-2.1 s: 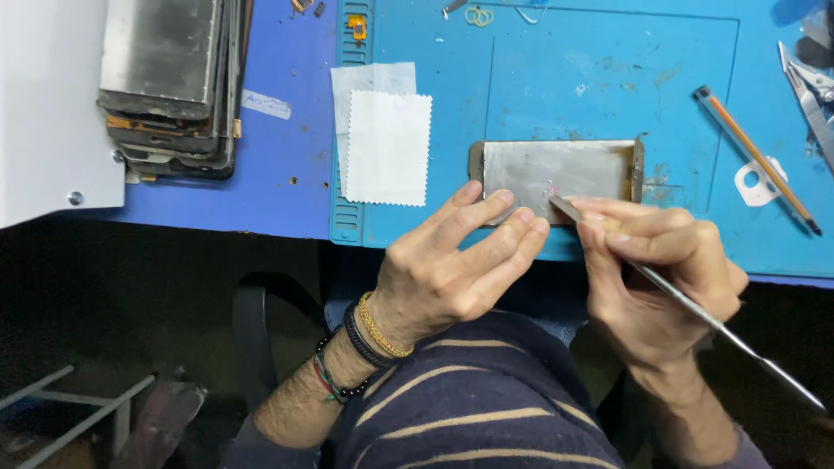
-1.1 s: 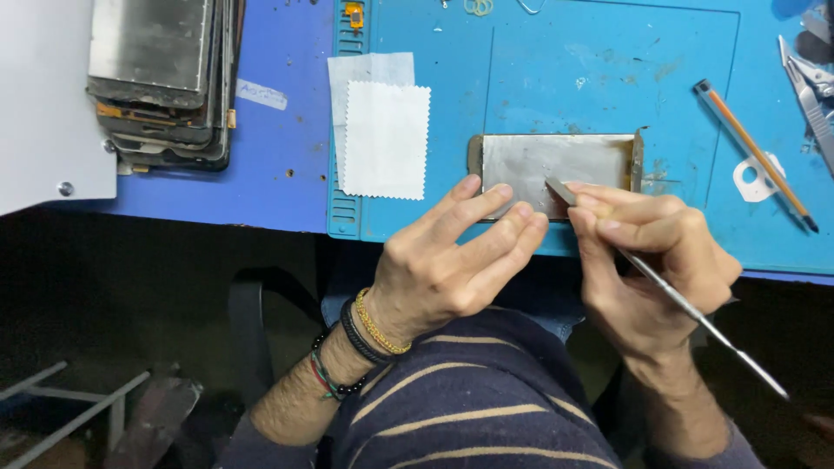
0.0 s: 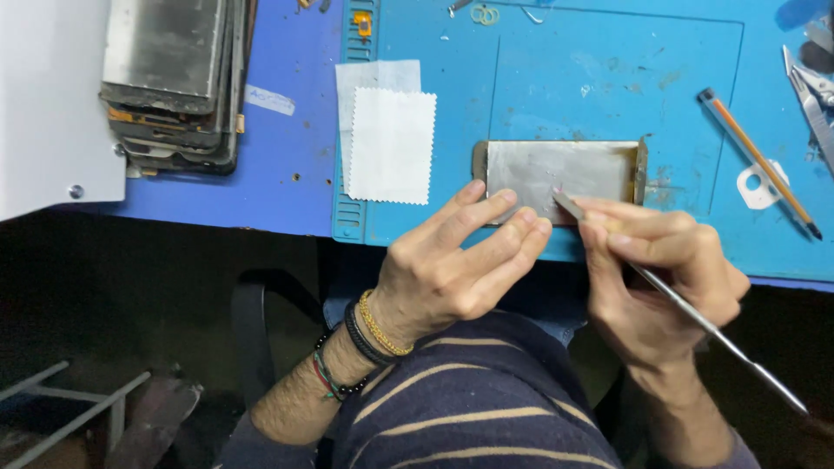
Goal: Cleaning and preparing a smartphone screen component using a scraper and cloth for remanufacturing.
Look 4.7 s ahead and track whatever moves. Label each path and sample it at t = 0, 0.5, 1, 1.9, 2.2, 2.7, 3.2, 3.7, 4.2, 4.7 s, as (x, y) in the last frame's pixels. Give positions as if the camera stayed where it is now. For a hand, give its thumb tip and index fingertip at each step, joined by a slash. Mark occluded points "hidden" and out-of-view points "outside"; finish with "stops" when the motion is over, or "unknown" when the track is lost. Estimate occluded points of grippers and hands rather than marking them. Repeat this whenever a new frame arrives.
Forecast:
metal scraper tool: (680, 302) (666, 289) (692, 297) (697, 301) (699, 301) (677, 286) (696, 297) (679, 291) (702, 299) (679, 289)

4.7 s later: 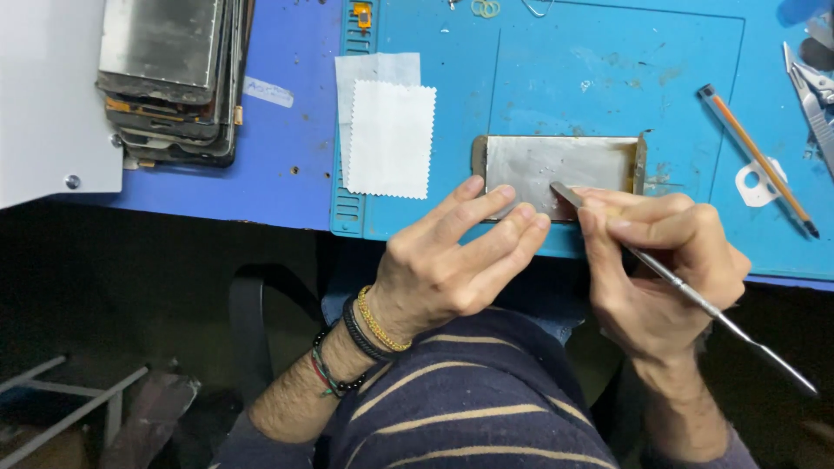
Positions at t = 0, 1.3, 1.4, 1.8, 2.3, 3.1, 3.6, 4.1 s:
smartphone screen panel: (558, 177) (558, 177) (558, 177) (558, 177) (586, 185) (575, 172) stops
metal scraper tool: (684, 288) (698, 302) (703, 295) (704, 294) (792, 189) outside stops
left hand: (525, 244)/(546, 224) (523, 240)/(545, 223) (524, 239)/(548, 223) (526, 241)/(543, 227) (528, 255)/(548, 236) (542, 258)/(542, 241) (541, 248)/(537, 233) (539, 248)/(536, 226)
right hand: (597, 210)/(641, 239) (596, 213)/(641, 245) (599, 216)/(643, 247) (606, 212)/(651, 245) (831, 207)/outside outside outside outside

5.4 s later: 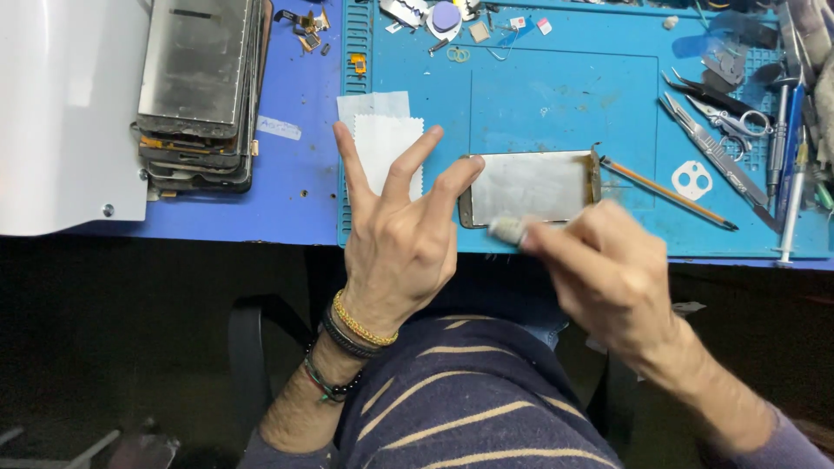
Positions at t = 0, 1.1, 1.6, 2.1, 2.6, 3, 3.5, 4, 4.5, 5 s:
small cleaning brush: (511, 232) (489, 220) (475, 267) outside (820, 105) stops
grey-white cloth rag: (821, 72) (821, 72) (821, 72) (821, 72) outside outside (628, 324) (531, 273) (533, 239) (550, 241)
left hand: (442, 201)/(478, 153) (425, 212)/(452, 148) (431, 210)/(456, 151) (505, 224)/(492, 167) (523, 222)/(507, 146) (504, 197)/(489, 132) (670, 371)/(723, 263) (563, 227)/(532, 210) (524, 174)/(520, 164) (540, 163)/(517, 143)
right hand: (547, 231)/(544, 214) (517, 225)/(509, 205) (519, 253)/(512, 231) (830, 159)/(823, 142) outside outside (641, 276)/(650, 234) (598, 250)/(590, 254) (617, 250)/(550, 226) (577, 261)/(544, 216)

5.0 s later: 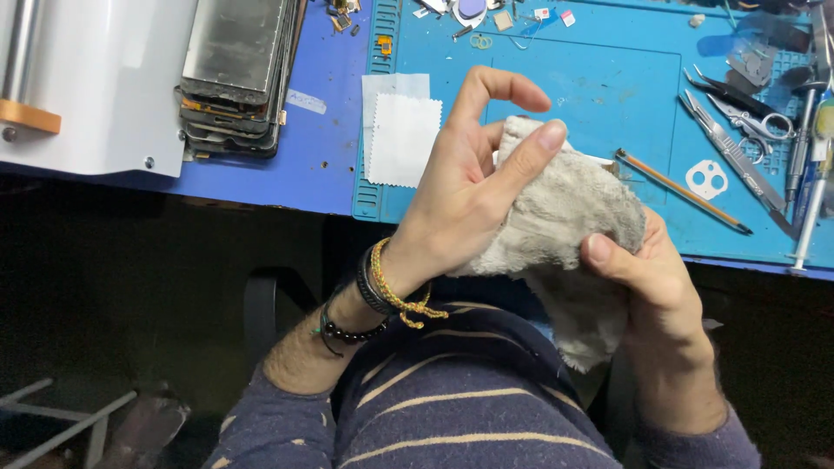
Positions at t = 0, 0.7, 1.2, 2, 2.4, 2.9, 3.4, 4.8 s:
grey-white cloth rag: (560, 221) (643, 252) (757, 234) (571, 191) (549, 236) (538, 183) (527, 173) (615, 172)
left hand: (558, 135)/(537, 118) (575, 244)/(570, 236) (545, 243)/(542, 221) (533, 245)/(514, 127) (527, 249)/(507, 121) (517, 256)/(503, 126) (523, 250)/(498, 129) (535, 248)/(522, 152)
right hand: (585, 239)/(557, 197) (672, 266)/(583, 184) (682, 227)/(696, 202) (585, 245)/(581, 227) (576, 261)/(563, 244) (558, 233)/(544, 215) (539, 232)/(528, 216) (608, 229)/(615, 222)

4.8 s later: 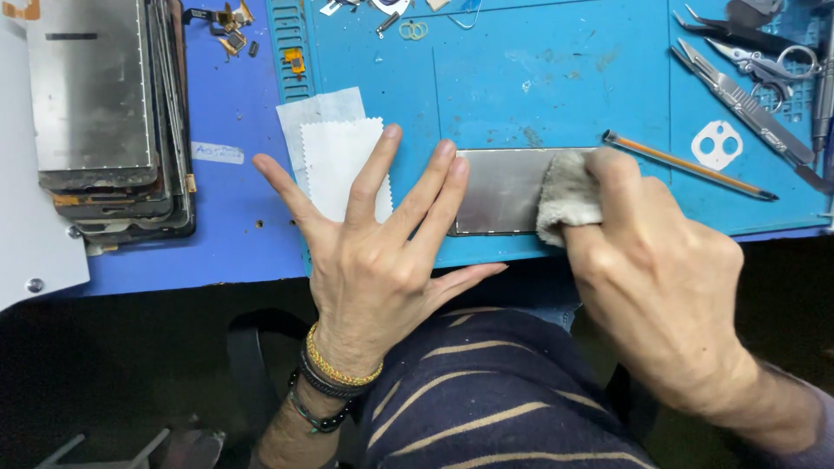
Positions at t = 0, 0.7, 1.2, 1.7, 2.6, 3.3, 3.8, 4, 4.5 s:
metal scraper tool: (753, 124) (753, 124) (759, 113) (720, 116) (610, 125) (604, 133) (612, 136) (617, 136) (618, 134)
grey-white cloth rag: (571, 195) (742, 105) (832, 58) (832, 58) hidden hidden hidden hidden hidden

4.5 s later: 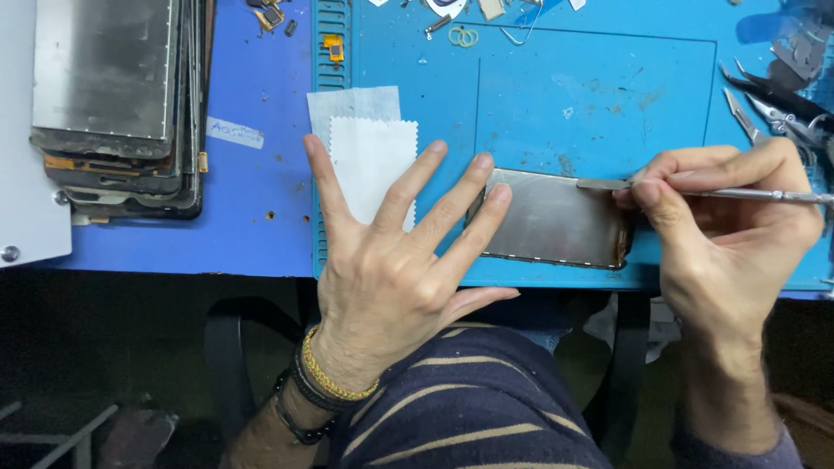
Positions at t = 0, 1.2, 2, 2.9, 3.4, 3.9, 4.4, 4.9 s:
metal scraper tool: (721, 191) (716, 219) (744, 193) (812, 206) (783, 207) (804, 285) (774, 432) (703, 434)
left hand: (508, 301)/(503, 191) (516, 299)/(482, 172) (516, 295)/(498, 177) (514, 298)/(496, 181) (518, 300)/(498, 183) (515, 303)/(501, 185) (516, 303)/(492, 197) (515, 301)/(490, 187)
right hand: (640, 175)/(683, 187) (645, 180)/(689, 198) (660, 177)/(709, 187) (733, 189)/(765, 195) (673, 185)/(722, 198) (726, 231)/(750, 233) (641, 279)/(696, 297) (552, 288)/(600, 298)

